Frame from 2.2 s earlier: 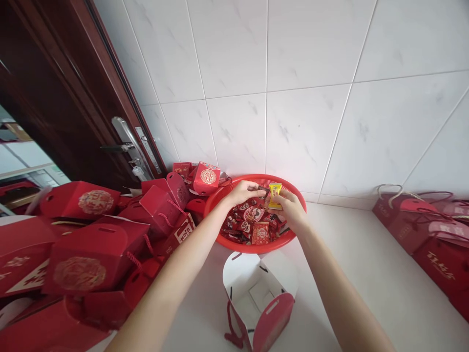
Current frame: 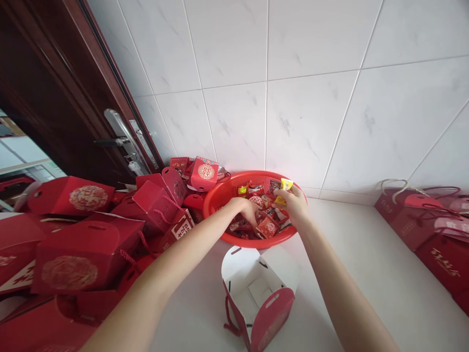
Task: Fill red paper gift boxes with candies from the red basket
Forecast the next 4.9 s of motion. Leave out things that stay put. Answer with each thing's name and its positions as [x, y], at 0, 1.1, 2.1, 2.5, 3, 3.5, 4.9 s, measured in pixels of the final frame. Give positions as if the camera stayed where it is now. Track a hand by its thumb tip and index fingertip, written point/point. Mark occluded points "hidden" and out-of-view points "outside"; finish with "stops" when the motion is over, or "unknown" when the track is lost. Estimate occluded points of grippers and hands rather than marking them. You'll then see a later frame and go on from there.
left hand: [254, 236]/[252, 226] [258, 238]/[261, 233] [270, 186]/[271, 176] [268, 189]/[277, 180] [268, 185]/[275, 178] [270, 185]/[275, 177] [246, 246]/[243, 236]
right hand: [274, 190]/[278, 187] [274, 189]/[278, 186] [273, 189]/[277, 186] [277, 180]/[279, 183] [272, 188]/[278, 184] [269, 191]/[275, 186] [275, 189]/[280, 185]

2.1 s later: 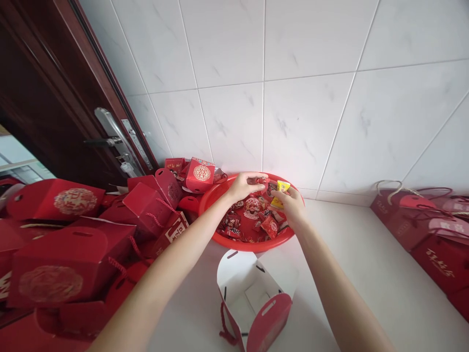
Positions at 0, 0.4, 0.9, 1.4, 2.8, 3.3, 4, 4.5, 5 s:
left hand: [267, 188]/[268, 177] [265, 191]/[274, 182] [265, 187]/[273, 180] [267, 187]/[272, 179] [243, 249]/[240, 239] [246, 248]/[253, 245] [252, 247]/[264, 241] [253, 247]/[267, 244] [258, 244]/[266, 235]
right hand: [270, 191]/[275, 188] [275, 182]/[276, 185] [269, 190]/[276, 186] [266, 193]/[273, 188] [272, 191]/[277, 187] [272, 191]/[277, 187] [272, 191]/[277, 187] [273, 191]/[278, 187] [277, 189]/[282, 185]

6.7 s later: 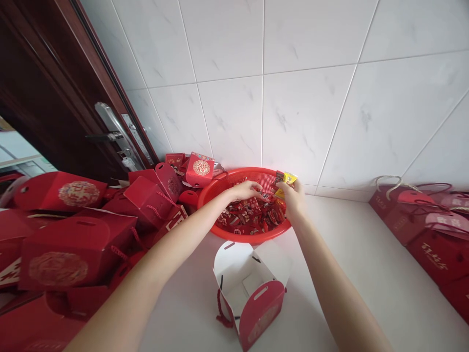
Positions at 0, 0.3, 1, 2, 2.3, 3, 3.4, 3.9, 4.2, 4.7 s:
left hand: [262, 198]/[263, 192] [252, 202]/[256, 202] [248, 226]/[243, 217] [266, 189]/[265, 175] [263, 183]/[266, 182] [247, 239]/[260, 233] [254, 240]/[255, 233] [248, 209]/[249, 211] [244, 208]/[247, 210] [247, 210]/[255, 217]
right hand: [278, 183]/[283, 179] [277, 184]/[282, 180] [276, 184]/[281, 180] [271, 184]/[273, 181] [275, 182]/[280, 180] stops

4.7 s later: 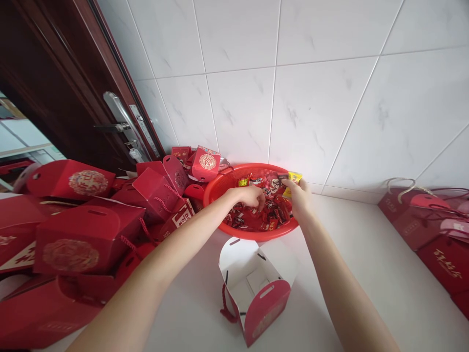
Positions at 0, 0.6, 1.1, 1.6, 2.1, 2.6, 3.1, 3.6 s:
red paper gift box with rope handles: [255, 291] [255, 291] [255, 291] [255, 291] [255, 291] [255, 291] [255, 299] [252, 310]
handful of yellow and red wrapped candies: [289, 183] [289, 182] [289, 182] [290, 182] [294, 193] [246, 264] [220, 268] [239, 290]
red wrapped candy: hidden hidden hidden [260, 179] [251, 201] [233, 268] [232, 312] [232, 312]
left hand: [252, 206]/[260, 214] [261, 231]/[279, 230] [251, 209]/[258, 205] [263, 189]/[266, 180] [255, 210]/[262, 195] [230, 262]/[259, 263] [223, 287]/[231, 260] [217, 301]/[221, 284]
right hand: [283, 179]/[288, 179] [282, 180]/[288, 179] [282, 179]/[288, 179] [283, 180]/[287, 179] [293, 184]/[295, 180] [267, 231]/[276, 220] [250, 251]/[258, 249] [259, 292]/[242, 271]

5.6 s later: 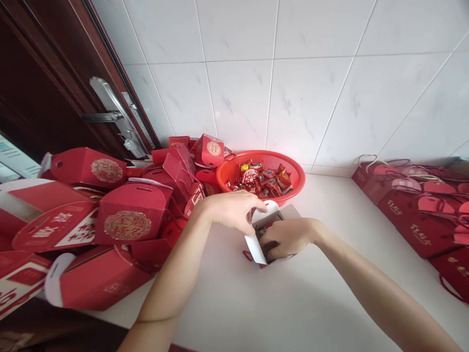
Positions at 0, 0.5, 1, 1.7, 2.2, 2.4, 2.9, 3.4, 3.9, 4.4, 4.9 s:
red paper gift box with rope handles: [273, 238] [273, 238] [275, 240] [281, 244] [283, 243] [285, 242] [289, 243] [292, 245] [291, 244] [288, 247] [318, 255]
handful of yellow and red wrapped candies: [267, 238] [275, 246] [275, 246] hidden hidden hidden hidden hidden hidden hidden hidden
left hand: [251, 233]/[262, 219] [255, 234]/[263, 217] [267, 239]/[263, 218] [279, 238]/[285, 216] [281, 229]/[281, 230] [285, 227]/[279, 233] [287, 239]/[290, 230] [289, 239]/[292, 233] [275, 235]/[278, 212] [263, 223]/[268, 212] [326, 199]/[328, 197]
right hand: [272, 256]/[278, 264] [287, 213]/[278, 211] [287, 237]/[308, 252] [300, 240]/[295, 242] [302, 235]/[295, 230] [298, 235]/[296, 223] [305, 234]/[295, 227] [314, 235]/[315, 239] [306, 243]/[300, 238] [333, 230]/[335, 225] [333, 209]/[331, 198]

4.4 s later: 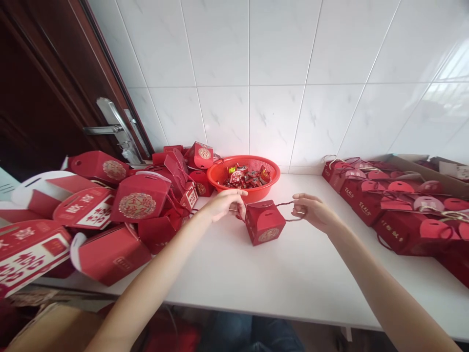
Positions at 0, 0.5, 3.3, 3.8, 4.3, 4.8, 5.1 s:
red paper gift box with rope handles: [265, 222] [280, 214] hidden hidden hidden hidden hidden
red paper gift box with gold emblem: [141, 198] [141, 198] [150, 193] [231, 187] [264, 216] [264, 221] [261, 217]
left hand: [244, 203]/[248, 196] [276, 169]/[279, 171] [169, 192]/[132, 159] [230, 204]/[206, 155] [269, 231]/[256, 194] [260, 225]/[256, 212] [250, 214]/[253, 219]
right hand: [292, 200]/[296, 199] [283, 178]/[284, 173] [326, 213]/[329, 209] [281, 205]/[278, 206] [278, 205]/[272, 207] [278, 201]/[274, 193] [271, 200]/[260, 201]

